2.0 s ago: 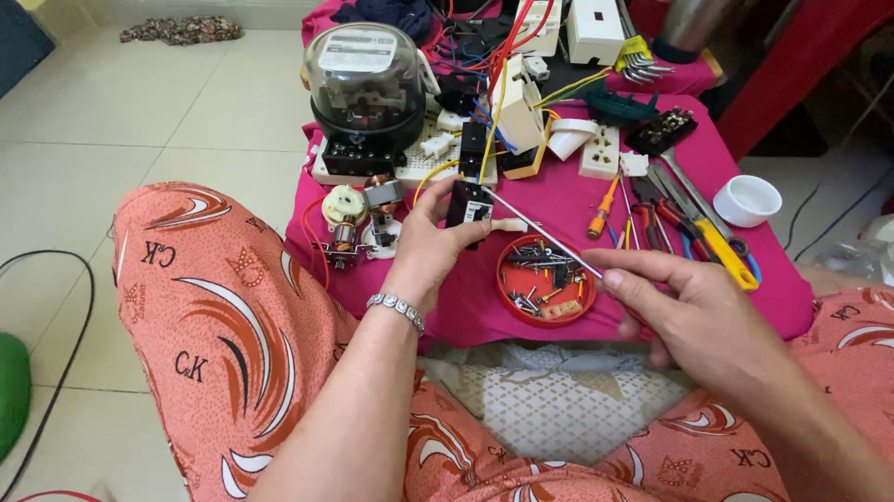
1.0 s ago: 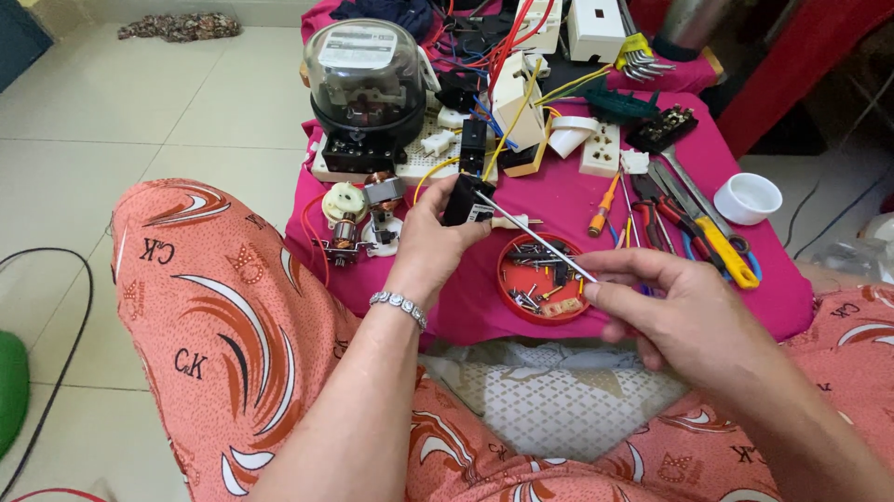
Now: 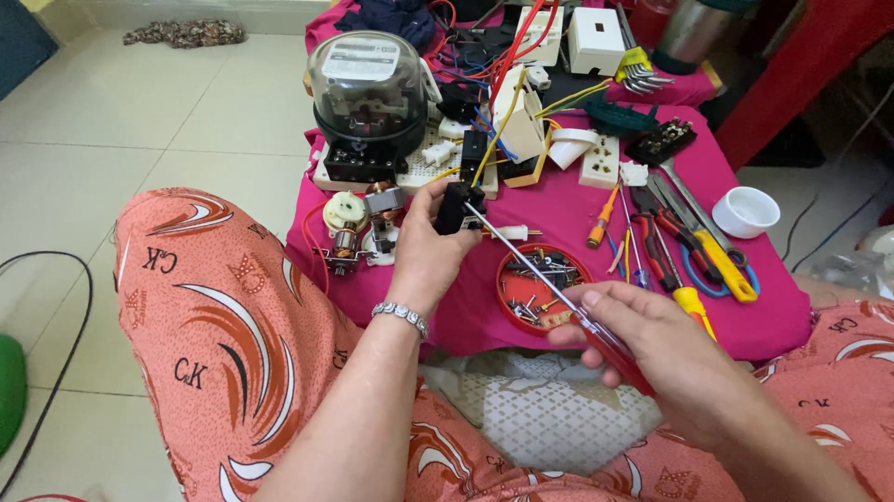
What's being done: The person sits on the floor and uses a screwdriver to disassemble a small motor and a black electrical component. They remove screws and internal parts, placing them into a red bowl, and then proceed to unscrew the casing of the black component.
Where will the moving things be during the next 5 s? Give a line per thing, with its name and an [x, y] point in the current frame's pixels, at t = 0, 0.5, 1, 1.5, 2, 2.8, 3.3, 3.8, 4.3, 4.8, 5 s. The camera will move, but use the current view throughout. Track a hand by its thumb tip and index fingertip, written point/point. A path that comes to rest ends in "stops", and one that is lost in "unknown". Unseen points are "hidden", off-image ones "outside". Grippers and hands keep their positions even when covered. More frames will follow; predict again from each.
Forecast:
left hand: [474, 240]/[455, 187] [471, 239]/[455, 185] [472, 241]/[456, 185] [473, 241]/[458, 185] [472, 242]/[458, 187] [474, 232]/[449, 181] [475, 232]/[453, 179] [475, 232]/[451, 176] [475, 229]/[454, 167] [479, 230]/[460, 172] [479, 229]/[461, 172]
right hand: [592, 296]/[569, 307] [585, 298]/[564, 308] [589, 296]/[566, 306] [571, 319]/[570, 306] [589, 298]/[569, 300] [587, 307]/[562, 295] [583, 300]/[547, 286] [599, 293]/[555, 291] [561, 310]/[531, 296] [584, 296]/[528, 285] [592, 292]/[533, 280]

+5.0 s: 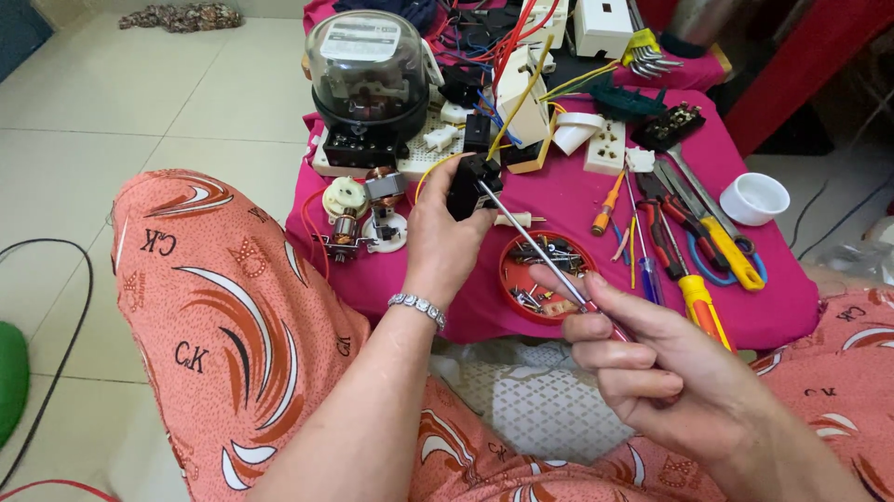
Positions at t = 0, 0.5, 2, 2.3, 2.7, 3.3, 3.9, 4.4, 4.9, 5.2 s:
long red-handled screwdriver: [571, 290] [570, 296] [587, 284] [589, 285] [591, 287] [588, 300] [588, 299] [587, 287] [593, 291] [585, 291]
left hand: [486, 218]/[468, 159] [475, 217]/[457, 166] [490, 216]/[468, 169] [492, 219]/[470, 171] [495, 223]/[474, 171] [494, 230]/[482, 177] [494, 233]/[481, 183] [486, 223]/[469, 175] stops
right hand: [602, 282]/[542, 269] [587, 290]/[535, 284] [602, 287]/[568, 277] [603, 288]/[567, 275] [621, 277]/[559, 265] [607, 299]/[557, 282] [588, 309]/[583, 282] [599, 291]/[572, 276] [590, 311]/[577, 267] [599, 306]/[579, 285]

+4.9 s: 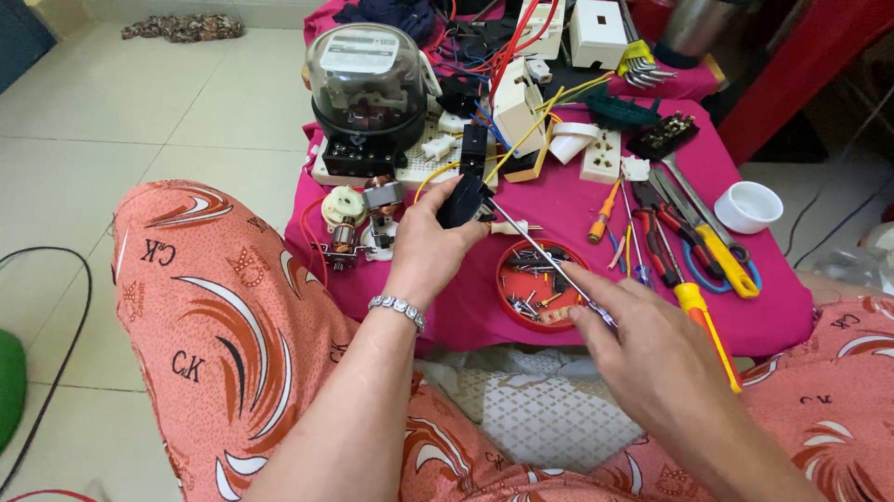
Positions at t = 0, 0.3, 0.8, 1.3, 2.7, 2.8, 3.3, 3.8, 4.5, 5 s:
black circuit breaker with yellow wire: [465, 204] [465, 207] [482, 215] [485, 216] [502, 231] [503, 231] [500, 232] [520, 253] [526, 265] [494, 228]
long red-handled screwdriver: [585, 297] [578, 297] [585, 313] [589, 313] [605, 327] [608, 325] [621, 298] [635, 258] [648, 270] [646, 220]
left hand: [480, 231]/[461, 184] [478, 234]/[461, 186] [489, 246]/[479, 193] [490, 248]/[486, 195] [500, 261]/[505, 210] [501, 261]/[506, 211] [501, 260]/[502, 212] [508, 291]/[532, 234] [508, 285]/[543, 252] [501, 258]/[491, 210]
right hand: [582, 317]/[569, 273] [591, 312]/[573, 291] [590, 314]/[568, 335] [582, 318]/[579, 328] [579, 314]/[576, 312] [591, 302]/[578, 316] [594, 301]/[602, 306] [608, 267]/[605, 240] [605, 282]/[618, 282] [651, 191]/[648, 215]

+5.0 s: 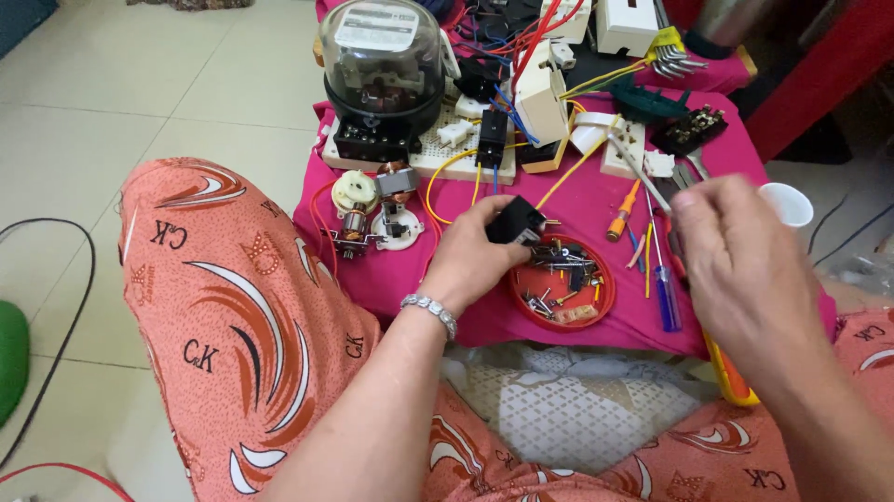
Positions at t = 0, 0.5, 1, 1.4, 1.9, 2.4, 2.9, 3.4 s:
black circuit breaker with yellow wire: [515, 223] [557, 243] [505, 200] [488, 198] [493, 200] [495, 203] [487, 228] [487, 228]
long red-handled screwdriver: [679, 223] [638, 346] [614, 307] [619, 299] [617, 299] [620, 308] [606, 313] [601, 326]
left hand: [521, 254]/[513, 205] [565, 260]/[563, 221] [512, 215]/[509, 183] [502, 224]/[490, 170] [508, 232]/[495, 169] [506, 234]/[499, 171] [488, 193]/[492, 192] [491, 206]/[490, 201]
right hand: [688, 193]/[681, 218] [592, 283]/[574, 301] [604, 327]/[593, 291] [625, 327]/[609, 285] [639, 313]/[602, 283] [617, 341]/[606, 300] [599, 336]/[591, 304] [595, 343]/[584, 310]

